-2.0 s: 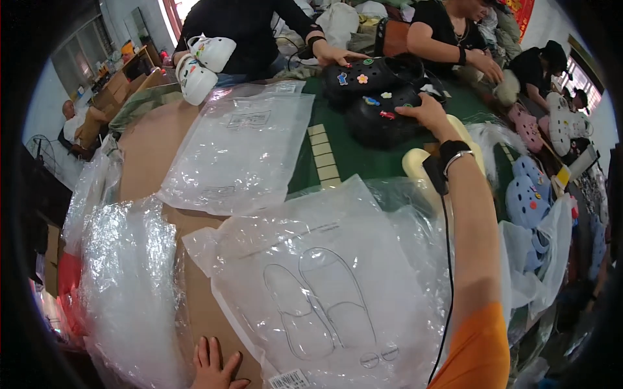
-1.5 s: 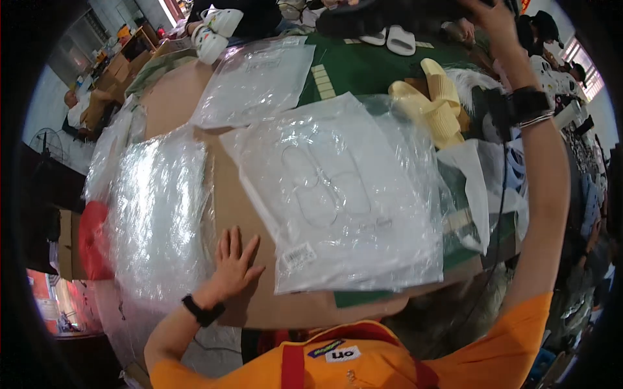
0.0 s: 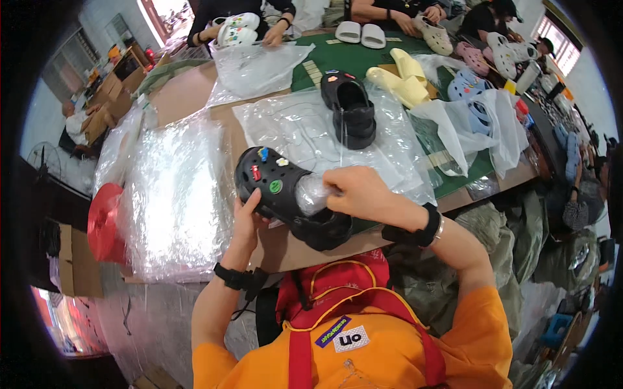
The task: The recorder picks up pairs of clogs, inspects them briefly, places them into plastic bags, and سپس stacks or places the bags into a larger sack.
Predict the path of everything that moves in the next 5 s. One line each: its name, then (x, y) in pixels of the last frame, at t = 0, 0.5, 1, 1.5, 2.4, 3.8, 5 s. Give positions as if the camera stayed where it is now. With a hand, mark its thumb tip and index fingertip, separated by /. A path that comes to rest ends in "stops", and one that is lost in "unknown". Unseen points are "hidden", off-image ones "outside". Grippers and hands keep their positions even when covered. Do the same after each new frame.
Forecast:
black clog with white flower charm: (287, 194) (290, 196) (288, 192) (267, 164) (264, 166) (253, 179) (228, 205)
black clog with orange flower charm: (349, 109) (349, 109) (349, 109) (349, 109) (324, 126) (303, 173) (275, 188)
plastic zip bag with slipper print: (307, 141) (307, 141) (307, 141) (307, 141) (307, 141) (307, 141) (326, 145)
crumpled plastic shoe stuffing: (311, 194) (440, 145) (419, 148) (419, 146) hidden (442, 145) (428, 157)
left hand: (259, 188)/(258, 186) (253, 189)/(237, 174) (331, 239)/(334, 206) (311, 222)/(340, 202) (297, 194)/(305, 163) (266, 188)/(259, 193) (396, 204)/(409, 173)
right hand: (332, 196)/(332, 185) (450, 158)/(452, 143) (423, 168)/(423, 156) (427, 134)/(422, 117) (350, 133)/(356, 114) (444, 132)/(444, 119) (432, 173)/(435, 159)

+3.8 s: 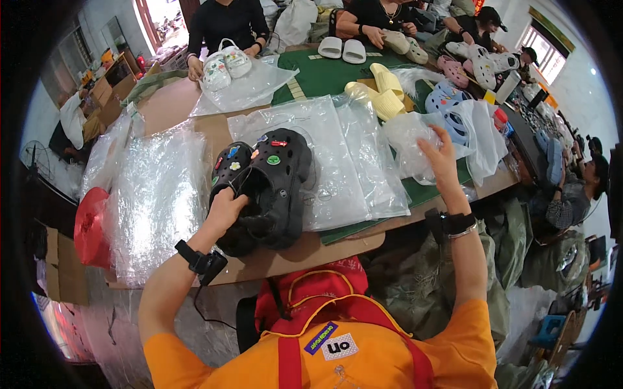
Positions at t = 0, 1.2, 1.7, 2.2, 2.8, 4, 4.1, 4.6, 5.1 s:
black clog with white flower charm: (232, 190) (207, 214) (207, 214) (207, 214) (208, 205) (190, 182) (178, 175) (178, 229) (178, 227)
black clog with orange flower charm: (279, 185) (251, 198) (251, 198) (251, 198) (251, 198) (230, 190) (213, 196) (220, 247) (221, 243)
plastic zip bag with slipper print: (316, 160) (304, 159) (298, 137) (309, 155) (293, 166) (304, 165) (294, 166) (283, 168) (287, 163)
crumpled plastic shoe stuffing: (414, 156) (403, 169) (398, 171) hidden hidden hidden hidden hidden hidden
left hand: (243, 198)/(237, 203) (370, 215)/(383, 184) (342, 157)/(343, 149) (365, 215)/(378, 185) (220, 223)/(209, 215) (200, 199)/(198, 198) (189, 206)/(191, 198) (195, 255)/(192, 241) (198, 245)/(193, 235)
right hand: (416, 143)/(416, 131) (407, 184)/(411, 170) (406, 188)/(406, 175) (420, 181)/(418, 167) (371, 201)/(367, 185) (345, 194)/(334, 193) (343, 192)/(329, 189) (353, 194)/(345, 183) (357, 167)/(348, 143)

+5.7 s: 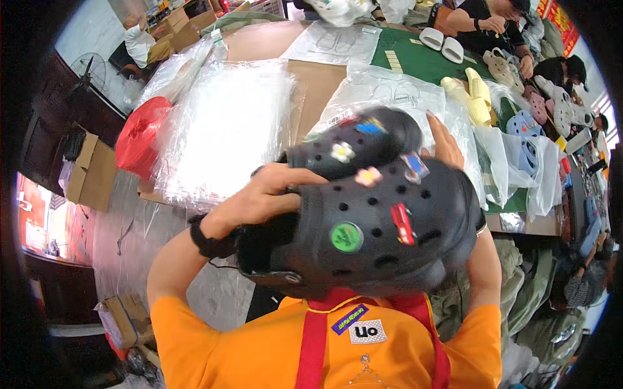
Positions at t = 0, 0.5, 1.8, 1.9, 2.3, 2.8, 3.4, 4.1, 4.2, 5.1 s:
black clog with white flower charm: (346, 146) (329, 145) (316, 157) (314, 157) (313, 161) (311, 166) (314, 173) (317, 168) stops
black clog with orange flower charm: (360, 229) (359, 194) (354, 198) (354, 199) (355, 201) (352, 204) (362, 211) (362, 209) (362, 207) (368, 205)
plastic zip bag with slipper print: (389, 102) (399, 109) (391, 114) (389, 112) (383, 114) (379, 116) (383, 118) (380, 115) (381, 115) (389, 117)
left hand: (299, 204)/(321, 185) (327, 177)/(335, 166) (322, 179)/(325, 169) (321, 180)/(325, 170) (324, 186)/(330, 171) (321, 187)/(332, 167) (327, 287)/(354, 246) (332, 232)/(319, 219) (332, 228)/(319, 216) (340, 231)/(328, 221)
right hand: (428, 148)/(432, 113) (432, 169)/(425, 139) (433, 175)/(435, 170) (433, 177)/(434, 172) (425, 183)/(423, 175) (422, 190)/(420, 179) (415, 195)/(416, 187) (417, 187)/(417, 181) (418, 188)/(418, 181) (417, 195)/(418, 189)

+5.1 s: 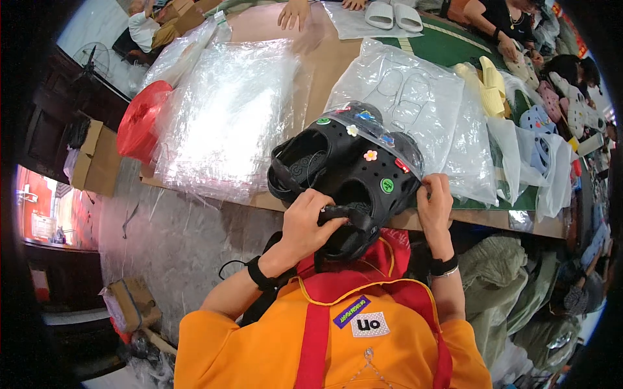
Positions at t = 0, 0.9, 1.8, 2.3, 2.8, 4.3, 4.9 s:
black clog with white flower charm: (321, 151) (324, 151) (343, 128) (343, 131) (346, 135) (350, 72) (348, 59)
black clog with orange flower charm: (373, 194) (370, 188) (388, 164) (387, 164) (390, 166) (421, 90) (423, 66)
plastic zip bag with slipper print: (399, 102) (402, 105) (408, 100) (415, 102) (409, 106) (372, 130) (386, 51)
left hand: (342, 221)/(330, 209) (328, 255)/(344, 233) (329, 171)/(312, 145) (315, 110)/(318, 96) (328, 109)/(329, 110) (305, 62)/(320, 54) outside
right hand: (425, 186)/(426, 180) (417, 182)/(422, 178) (416, 169)/(420, 167) (414, 180)/(420, 169) (407, 195)/(428, 174) (464, 99)/(461, 93) (504, 19)/(496, 14)

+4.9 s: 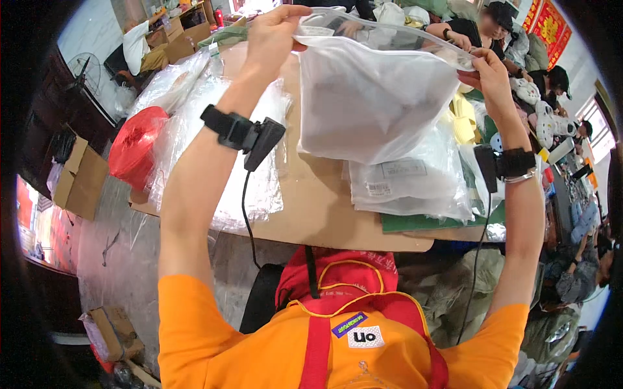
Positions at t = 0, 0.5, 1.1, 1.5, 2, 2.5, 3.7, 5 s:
black clog with white flower charm: (341, 102) (321, 153) (322, 155) (324, 152) (327, 155) (332, 162) (323, 168) (322, 170)
black clog with orange flower charm: (404, 107) (368, 167) (375, 170) (375, 170) (375, 170) (375, 170) (375, 184) (372, 185)
plastic zip bag with slipper print: (375, 95) (341, 171) (340, 180) (343, 178) (346, 180) (350, 180) (344, 196) (342, 192)
left hand: (296, 19)/(310, 13) (257, 174)/(267, 164) (331, 223)/(337, 208) (357, 198)/(351, 164) (346, 217)/(350, 184) (351, 219)/(359, 183) (285, 249)/(291, 243) (387, 276)/(390, 271)
right hand: (473, 60)/(467, 55) (395, 233)/(401, 227) (375, 249)/(372, 242) (367, 255)/(363, 245) (388, 253)/(391, 240) (404, 243)/(405, 238) (399, 263)/(397, 254) (389, 265)/(385, 250)

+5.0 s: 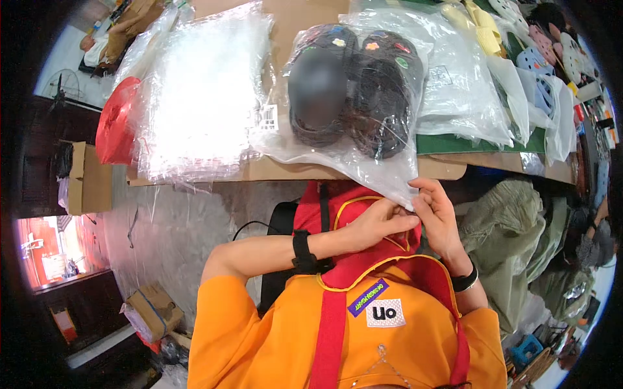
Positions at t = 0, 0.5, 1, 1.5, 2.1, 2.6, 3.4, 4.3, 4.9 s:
black clog with white flower charm: (319, 86) (321, 85) (322, 87) (324, 83) (322, 85) (307, 83) (300, 115) (295, 126) (280, 89)
black clog with orange flower charm: (386, 94) (385, 93) (373, 93) (371, 93) (383, 92) (389, 85) (359, 134) (353, 148) (390, 153)
plastic zip bag with slipper print: (349, 109) (349, 106) (347, 113) (345, 111) (348, 107) (343, 101) (328, 145) (319, 152) (322, 122)
left hand: (415, 215)/(418, 207) (396, 190)/(399, 202) (295, 167)/(300, 176) (245, 158)/(254, 164) (345, 147)/(365, 178) (346, 146)/(363, 148) (320, 200)/(328, 195) (291, 206)/(294, 204) (233, 216)/(234, 180)
right hand: (417, 199)/(411, 180) (419, 200)/(431, 182) (441, 193)/(452, 179) (444, 187)/(445, 174) (409, 185)/(401, 179) (440, 147)/(394, 146) (379, 169)/(371, 153) (379, 168)/(380, 143) (456, 156)/(399, 131)

